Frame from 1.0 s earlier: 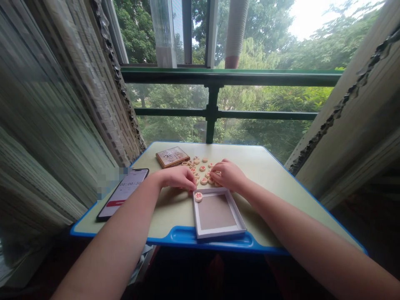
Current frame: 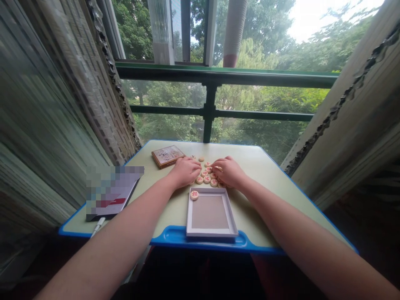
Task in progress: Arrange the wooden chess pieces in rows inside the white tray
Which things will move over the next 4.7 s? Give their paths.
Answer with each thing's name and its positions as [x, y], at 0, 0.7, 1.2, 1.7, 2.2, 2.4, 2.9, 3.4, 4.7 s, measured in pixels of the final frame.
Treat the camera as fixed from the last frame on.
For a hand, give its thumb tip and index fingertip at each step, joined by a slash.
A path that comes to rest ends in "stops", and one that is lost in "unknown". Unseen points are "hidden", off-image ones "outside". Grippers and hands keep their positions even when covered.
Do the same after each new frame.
round wooden chess piece with red character: hidden hidden hidden hidden hidden [229, 185] [229, 185] [227, 184] [207, 204]
left hand: [200, 169]/[202, 171] [189, 169]/[199, 167] [190, 169]/[199, 168] [189, 170]/[198, 168] [194, 172]/[199, 172] [195, 171]/[199, 171] [188, 167]/[197, 167] [188, 168]/[197, 167] [194, 172]/[200, 168]
right hand: [215, 168]/[211, 168] [208, 174]/[204, 175] [213, 171]/[208, 171] [209, 175]/[205, 175] [233, 162]/[227, 162] [233, 164]/[228, 164] [233, 165]/[229, 165] [222, 181]/[224, 179] [213, 207]/[207, 204]

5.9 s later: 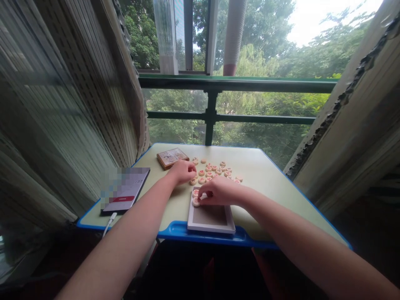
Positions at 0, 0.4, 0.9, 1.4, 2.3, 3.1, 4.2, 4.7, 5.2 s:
left hand: [193, 173]/[196, 174] [194, 174]/[196, 175] [194, 174]/[196, 175] [195, 174]/[198, 175] [202, 177]/[210, 178] [197, 172]/[202, 170] [191, 172]/[191, 169] [187, 165]/[188, 166] [193, 171]/[194, 169]
right hand: [201, 203]/[201, 200] [199, 204]/[201, 201] [199, 205]/[203, 200] [198, 203]/[201, 199] [236, 191]/[234, 184] [242, 187]/[237, 182] [239, 173]/[240, 180] stops

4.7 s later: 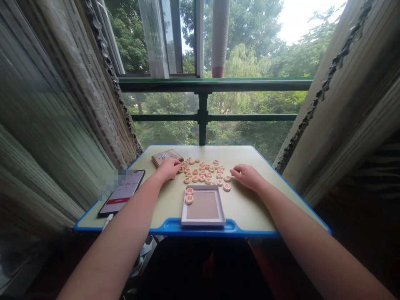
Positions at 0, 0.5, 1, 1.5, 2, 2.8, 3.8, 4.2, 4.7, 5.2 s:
round wooden chess piece with red character: hidden hidden [189, 168] [194, 165] [197, 170] [198, 172] [190, 188] stops
left hand: [181, 165]/[182, 166] [187, 170]/[188, 168] [190, 169]/[189, 166] [195, 167]/[193, 164] [196, 173]/[195, 168] [196, 177]/[195, 172] [186, 185]/[187, 185] stops
right hand: [231, 170]/[232, 176] [231, 170]/[232, 177] [228, 165]/[229, 172] [201, 166]/[198, 164] [199, 173]/[196, 168] [197, 176]/[196, 171] [189, 192]/[189, 188] [191, 191]/[188, 187] [188, 199]/[195, 194] [201, 186]/[200, 181]

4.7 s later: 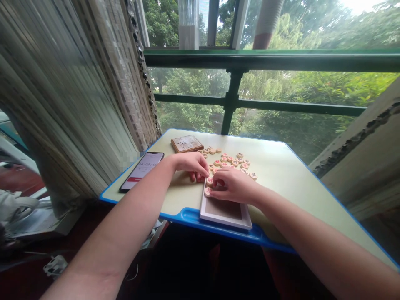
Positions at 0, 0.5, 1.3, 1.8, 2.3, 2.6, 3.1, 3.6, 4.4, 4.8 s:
left hand: [210, 178]/[207, 178] [209, 178]/[206, 177] [209, 176]/[207, 176] [214, 160]/[211, 161] [216, 161]/[219, 161] [215, 162]/[218, 162] [212, 157]/[217, 158] [215, 160]/[217, 161] [218, 162]/[218, 159] [222, 159]/[221, 153]
right hand: [209, 192]/[216, 188] [224, 181]/[223, 174] [232, 179]/[232, 180] [237, 163]/[234, 164] [236, 167]/[233, 167] [234, 166]/[231, 168] [235, 165]/[229, 164] [235, 164]/[230, 165] [233, 164]/[231, 167] [228, 166]/[226, 161]

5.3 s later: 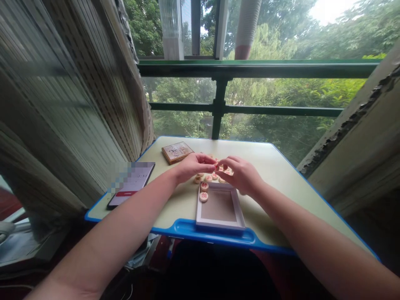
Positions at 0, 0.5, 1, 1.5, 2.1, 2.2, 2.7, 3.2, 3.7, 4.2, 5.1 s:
round wooden chess piece with red character: [216, 167] [216, 166] [205, 193] stops
left hand: [216, 168]/[217, 163] [216, 167]/[214, 164] [210, 151]/[206, 156] [214, 157]/[210, 162] [207, 151]/[204, 157] [207, 152]/[205, 159] [209, 160]/[210, 156] [216, 160]/[214, 156] [213, 166]/[212, 163] [212, 160]/[212, 161] [207, 161]/[205, 166]
right hand: [216, 171]/[217, 167] [217, 171]/[216, 166] [205, 199]/[209, 192] [204, 200]/[206, 193] [203, 197]/[208, 193] [203, 198]/[207, 193] [238, 151]/[236, 158] [235, 153]/[237, 163] [233, 154]/[239, 165] stops

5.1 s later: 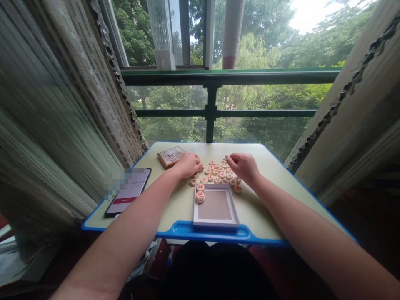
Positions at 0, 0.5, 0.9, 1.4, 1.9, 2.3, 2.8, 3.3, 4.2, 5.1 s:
left hand: [202, 164]/[200, 168] [192, 158]/[194, 159] [180, 160]/[184, 159] [203, 166]/[203, 167] [208, 171]/[208, 174] [209, 175]/[210, 178] [207, 172]/[208, 174] [204, 177]/[207, 177] [211, 176]/[212, 176] [203, 167]/[207, 167]
right hand: [227, 156]/[234, 167] [224, 159]/[232, 169] [229, 158]/[229, 163] [236, 169]/[240, 174] [223, 171]/[223, 172] [223, 174]/[222, 174] [220, 177]/[218, 176] [219, 176]/[217, 176] [218, 172]/[222, 172] [221, 166]/[219, 162]

